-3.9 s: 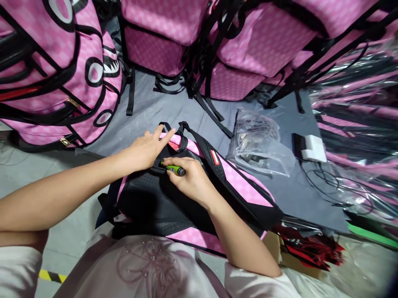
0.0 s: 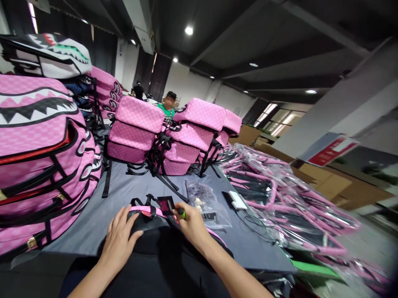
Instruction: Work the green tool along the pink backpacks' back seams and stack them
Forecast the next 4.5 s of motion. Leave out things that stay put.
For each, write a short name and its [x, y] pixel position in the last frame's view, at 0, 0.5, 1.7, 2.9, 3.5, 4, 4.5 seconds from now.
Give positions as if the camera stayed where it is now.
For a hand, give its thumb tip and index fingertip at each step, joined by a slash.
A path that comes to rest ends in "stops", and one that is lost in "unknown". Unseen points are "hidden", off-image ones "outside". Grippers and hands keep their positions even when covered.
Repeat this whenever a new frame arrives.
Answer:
pink checkered backpack with black back: [162, 257] [168, 260] [164, 251] [155, 275] [154, 279] [153, 285] [168, 280]
green pen-shaped tool: [182, 213] [271, 184] [154, 217] hidden [143, 239] [125, 232] hidden
small dark card: [166, 204] [256, 185] [143, 223] hidden hidden hidden hidden
left hand: [137, 231]/[137, 220] [134, 233]/[131, 236] [134, 237]/[131, 235] [131, 247]/[130, 243] [119, 259]/[105, 239] [118, 255]/[109, 244] [117, 252]/[112, 246]
right hand: [176, 209]/[174, 210] [259, 188]/[258, 188] [154, 222]/[148, 219] unknown

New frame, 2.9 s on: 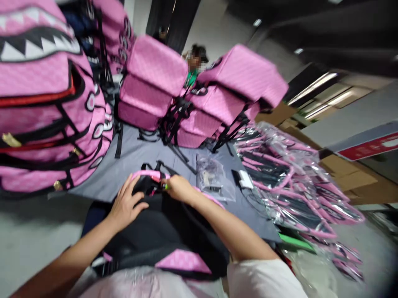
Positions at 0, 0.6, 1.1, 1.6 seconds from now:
pink checkered backpack with black back: [165, 228] [163, 230] [162, 234] [175, 232]
green pen-shaped tool: hidden [155, 199] [140, 192] hidden
left hand: [144, 203]/[143, 200] [134, 210]/[122, 193] [133, 207]/[125, 197] [133, 205]/[127, 200]

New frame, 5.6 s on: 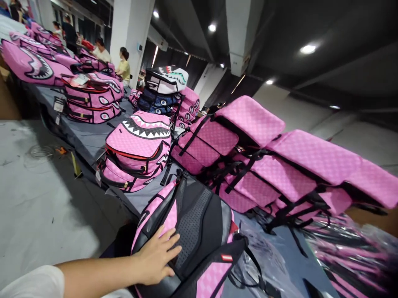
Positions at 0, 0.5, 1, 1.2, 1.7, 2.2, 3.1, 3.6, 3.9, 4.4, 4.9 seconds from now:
pink checkered backpack with black back: [187, 236] [179, 223] [178, 226] [181, 236] [176, 243] [178, 254] [179, 248] [183, 248] [181, 244] [181, 234] [181, 230]
green pen-shaped tool: hidden hidden hidden [229, 262] [208, 282] [218, 287] [216, 289] outside [256, 288] [239, 265] [235, 258]
left hand: [178, 277]/[184, 248] [176, 268]/[179, 240] [164, 260]/[176, 238] [159, 266]/[171, 243] [216, 240]/[217, 231] [227, 226]/[217, 215] [228, 233]/[218, 218] [218, 241]/[215, 227] [210, 248]/[213, 237] [210, 248]/[211, 242] [210, 246]/[210, 242]

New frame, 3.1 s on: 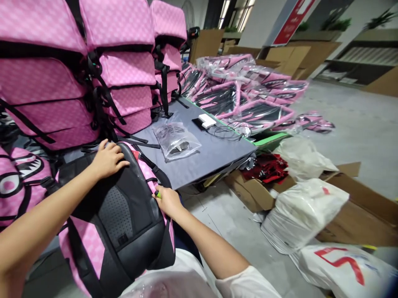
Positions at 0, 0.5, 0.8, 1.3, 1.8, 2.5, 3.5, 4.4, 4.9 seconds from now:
pink checkered backpack with black back: [115, 219] [115, 216] [116, 213] [110, 212] [107, 211] [104, 203] [103, 199] [100, 202] [127, 237]
green pen-shaped tool: [158, 195] [166, 187] [154, 177] [148, 173] [144, 172] [148, 172] [145, 171] [142, 214] [174, 191]
left hand: [130, 164]/[122, 161] [134, 174]/[128, 168] [136, 184]/[132, 175] [136, 184]/[133, 180] [135, 183]/[133, 181] [135, 180]/[133, 181] [135, 180]/[134, 182] [127, 178]/[121, 173] [115, 184]/[112, 185]
right hand: [153, 196]/[154, 194] [157, 184]/[158, 189] [150, 165]/[148, 172] [136, 173]/[142, 175] [133, 173]/[140, 176] [138, 172]/[142, 175] [135, 172]/[140, 176] [131, 217]/[132, 202] [165, 186]/[157, 183]

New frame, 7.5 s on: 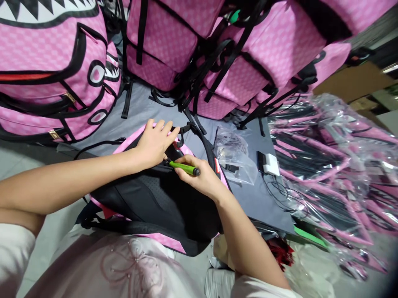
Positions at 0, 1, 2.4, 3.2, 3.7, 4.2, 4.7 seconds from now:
pink checkered backpack with black back: [159, 195] [153, 192] [154, 191] [154, 191] [163, 197] [169, 202] [172, 198]
green pen-shaped tool: [184, 167] [178, 166] [179, 164] [178, 165] [173, 172] [171, 171] [170, 169]
left hand: [168, 152]/[179, 127] [165, 152]/[172, 131] [164, 151]/[171, 131] [163, 151]/[171, 131] [143, 162]/[171, 126] [141, 154]/[167, 127] [139, 150]/[158, 121]
right hand: [176, 169]/[174, 165] [175, 170]/[164, 163] [178, 167]/[164, 164] [175, 167]/[163, 163] [166, 174]/[163, 171] [168, 173]/[165, 170] [166, 170]/[164, 165]

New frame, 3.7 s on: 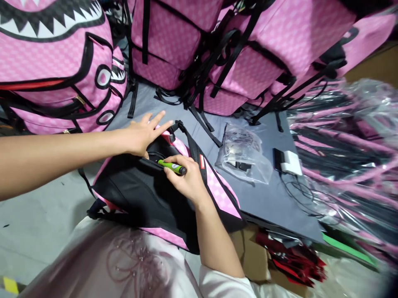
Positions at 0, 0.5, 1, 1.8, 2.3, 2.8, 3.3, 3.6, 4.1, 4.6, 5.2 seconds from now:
pink checkered backpack with black back: [165, 192] [171, 197] [175, 194] [164, 190] [161, 188] [159, 187] [156, 184] [159, 184] [160, 185] [153, 185] [155, 183]
green pen-shaped tool: [172, 166] [171, 166] [170, 164] [157, 158] [156, 158] [152, 155] [149, 153] [154, 155] [152, 154] [256, 173] hidden
left hand: [145, 159]/[171, 123] [143, 151]/[168, 124] [142, 147]/[159, 119] [140, 145]/[152, 119] [140, 144]/[153, 119] [139, 144]/[152, 120] [140, 144]/[152, 120] [139, 144]/[152, 120] [140, 142]/[152, 119] [147, 136]/[153, 117] [142, 138]/[150, 115]
right hand: [166, 169]/[163, 166] [168, 168]/[165, 165] [166, 165]/[164, 160] [150, 157]/[148, 152] [150, 158]/[145, 151] [148, 157]/[143, 151] [146, 154]/[143, 149] [147, 154]/[146, 150] [147, 153]/[146, 150] [254, 176]/[251, 170] [245, 166]/[244, 164]

